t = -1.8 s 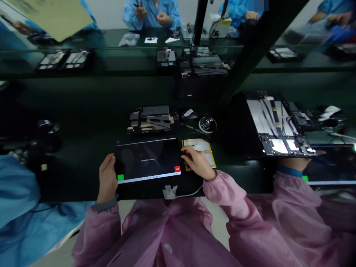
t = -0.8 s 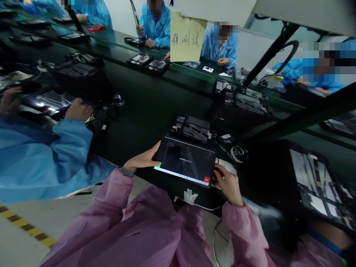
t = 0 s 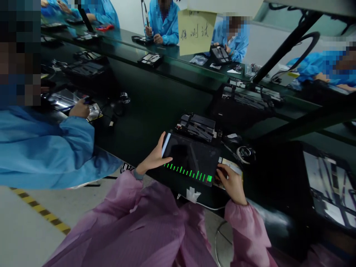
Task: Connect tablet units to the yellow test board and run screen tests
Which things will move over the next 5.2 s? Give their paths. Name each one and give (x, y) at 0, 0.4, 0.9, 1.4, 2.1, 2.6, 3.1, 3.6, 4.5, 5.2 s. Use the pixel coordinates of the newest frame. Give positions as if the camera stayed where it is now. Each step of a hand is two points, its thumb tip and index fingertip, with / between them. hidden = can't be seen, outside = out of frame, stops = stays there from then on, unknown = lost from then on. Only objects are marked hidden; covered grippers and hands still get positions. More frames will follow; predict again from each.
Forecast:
black tablet screen unit: (190, 159) (191, 160) (187, 160) (187, 159) (188, 158) (187, 158) (185, 158) (185, 158) (183, 158) (180, 160)
clear protective film: hidden hidden hidden hidden (193, 153) (193, 191) (226, 208) (229, 210) (269, 223) (269, 223)
left hand: (174, 157)/(163, 131) (176, 163)/(170, 135) (166, 141)/(163, 132) (165, 140)/(166, 139) (162, 137)/(167, 138) (165, 142)/(165, 139) (167, 141)/(166, 139) (168, 143)/(166, 140) (162, 136)/(169, 140) (162, 139)/(166, 142)
right hand: (218, 170)/(216, 167) (219, 170)/(217, 167) (219, 171)/(217, 168) (246, 179)/(243, 176) (171, 131)/(169, 133) (213, 189)/(211, 189) (277, 212)/(277, 213) (285, 218)/(284, 219) (204, 157)/(205, 146) (238, 176)/(233, 170)

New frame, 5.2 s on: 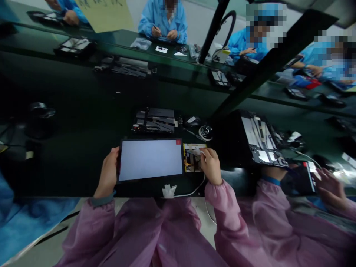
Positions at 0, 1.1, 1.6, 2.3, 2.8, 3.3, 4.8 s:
left hand: (115, 148)/(125, 148) (148, 165)/(149, 155) (198, 185)/(197, 185) (199, 180)/(199, 180) (197, 175)/(202, 165) (187, 156)/(186, 151) (184, 154)/(184, 154)
right hand: (203, 155)/(198, 151) (208, 166)/(201, 165) (211, 185)/(202, 179) (202, 179)/(199, 179) (212, 175)/(206, 174) (190, 156)/(189, 155) (190, 156)/(188, 154)

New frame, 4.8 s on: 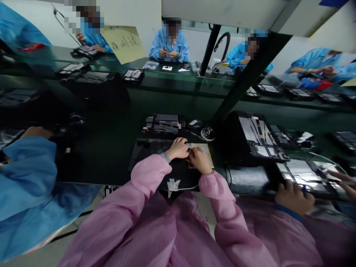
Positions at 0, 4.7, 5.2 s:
black tablet screen unit: (153, 152) hidden (158, 119)
tall stack of tablet screens: (97, 88) (105, 85) (98, 101)
right hand: (192, 153)/(191, 153) (126, 84)/(126, 93) unknown

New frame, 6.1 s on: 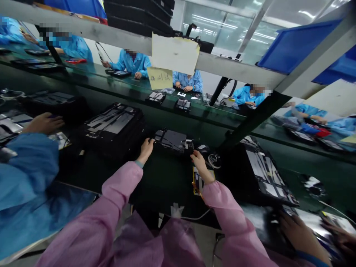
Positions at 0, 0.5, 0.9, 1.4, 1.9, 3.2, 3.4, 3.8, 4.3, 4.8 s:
black tablet screen unit: (171, 139) (180, 124) (173, 122) (161, 119) stops
black tablet screen unit: hidden (175, 146) (177, 143) (167, 154) (159, 176) (171, 164) (164, 176) (165, 179) (157, 181) (157, 175)
left hand: (154, 139)/(153, 138) (159, 125)/(163, 127) (162, 138)/(160, 133) (151, 145)/(149, 141) (169, 193)/(168, 177) (144, 153)/(144, 152) (145, 150)/(144, 150) (148, 171)/(145, 157) (137, 185)/(139, 169) (195, 181)/(197, 180)
right hand: (192, 154)/(193, 150) (198, 128)/(197, 129) unknown

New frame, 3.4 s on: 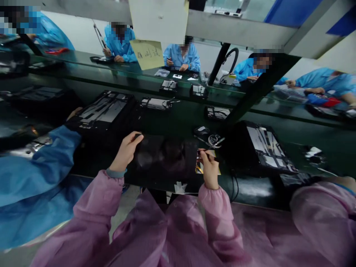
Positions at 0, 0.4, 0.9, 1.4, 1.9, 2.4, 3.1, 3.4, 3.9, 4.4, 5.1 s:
black tablet screen unit: (166, 159) (168, 162) (160, 165) (160, 159) stops
left hand: (143, 135)/(143, 136) (150, 156)/(146, 144) (141, 169)/(141, 156) (197, 161)/(198, 160) (199, 162)/(199, 163) (194, 160)/(192, 162) (195, 159)/(194, 162) (195, 159)/(193, 162) (201, 166)/(201, 165) (203, 174)/(205, 176) (194, 168)/(196, 169)
right hand: (202, 151)/(199, 151) (195, 156)/(193, 157) (189, 159)/(187, 160) (204, 165)/(202, 165) (203, 173)/(198, 172) (208, 166)/(201, 164) (203, 167)/(197, 163) (199, 168)/(196, 162) (217, 173)/(210, 164) (210, 187)/(207, 182) (208, 173)/(205, 176)

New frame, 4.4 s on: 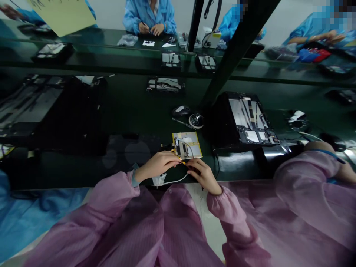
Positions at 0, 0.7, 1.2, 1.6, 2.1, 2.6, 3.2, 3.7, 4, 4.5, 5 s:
left hand: (178, 163)/(182, 164) (168, 157)/(172, 158) (173, 157)/(172, 158) (173, 156)/(171, 159) (173, 156)/(171, 158) (174, 155)/(172, 158) (173, 158)/(174, 151) (109, 159)/(106, 151) (105, 155)/(107, 150) (99, 144)/(107, 143) (93, 145)/(103, 142)
right hand: (189, 173)/(186, 168) (186, 160)/(182, 163) (176, 155)/(174, 157) (176, 155)/(173, 157) (176, 156)/(173, 157) (176, 156)/(174, 158) (188, 149)/(182, 150) (189, 140)/(185, 137) (190, 141)/(186, 137) (193, 137)/(189, 132) (139, 152)/(132, 143)

